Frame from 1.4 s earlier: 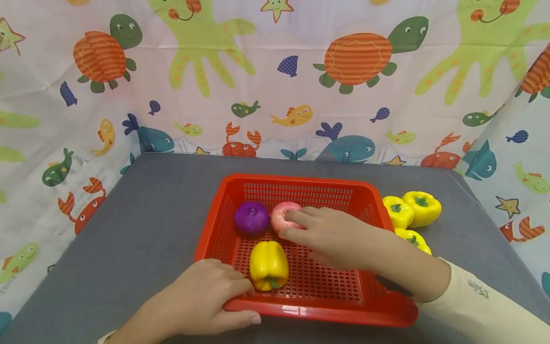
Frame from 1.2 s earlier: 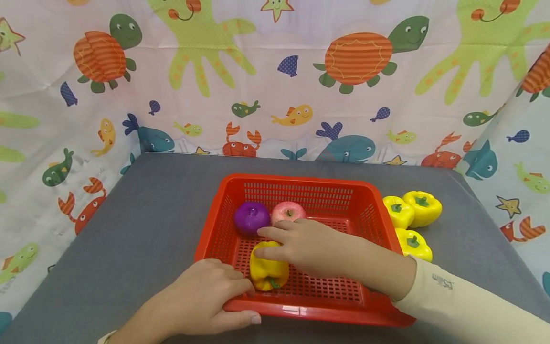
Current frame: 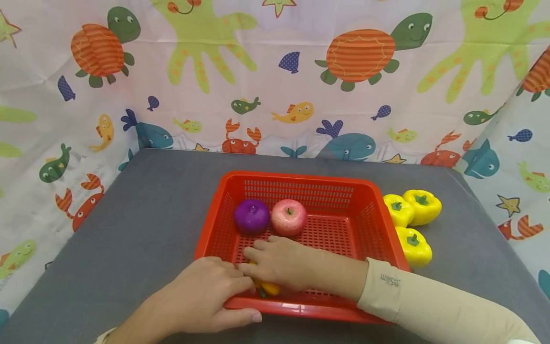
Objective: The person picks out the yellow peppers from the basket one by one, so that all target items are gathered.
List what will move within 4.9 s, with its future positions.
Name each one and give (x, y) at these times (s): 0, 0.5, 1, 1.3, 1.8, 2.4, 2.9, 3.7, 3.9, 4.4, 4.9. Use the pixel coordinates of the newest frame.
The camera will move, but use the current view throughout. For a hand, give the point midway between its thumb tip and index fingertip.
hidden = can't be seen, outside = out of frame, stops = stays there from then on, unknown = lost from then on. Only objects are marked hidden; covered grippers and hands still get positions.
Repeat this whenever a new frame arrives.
yellow bell pepper: (268, 275) (269, 275) (269, 258) (274, 245) (279, 237) (292, 231) (319, 233) (364, 236) (376, 236) (397, 238) (425, 235)
right hand: (255, 275) (262, 278) (270, 263) (273, 250) (276, 241) (286, 236) (310, 239) (352, 242) (361, 240) (380, 240) (406, 234)

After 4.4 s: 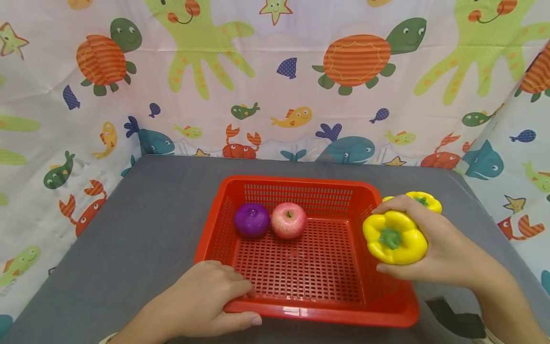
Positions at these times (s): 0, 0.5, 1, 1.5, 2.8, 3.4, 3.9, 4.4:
yellow bell pepper: (394, 238) (423, 235) (442, 230) (459, 223) (450, 237) (443, 240) (439, 239) hidden
right hand: (378, 241) (405, 235) (424, 228) (442, 219) (439, 235) (435, 239) (433, 234) unknown

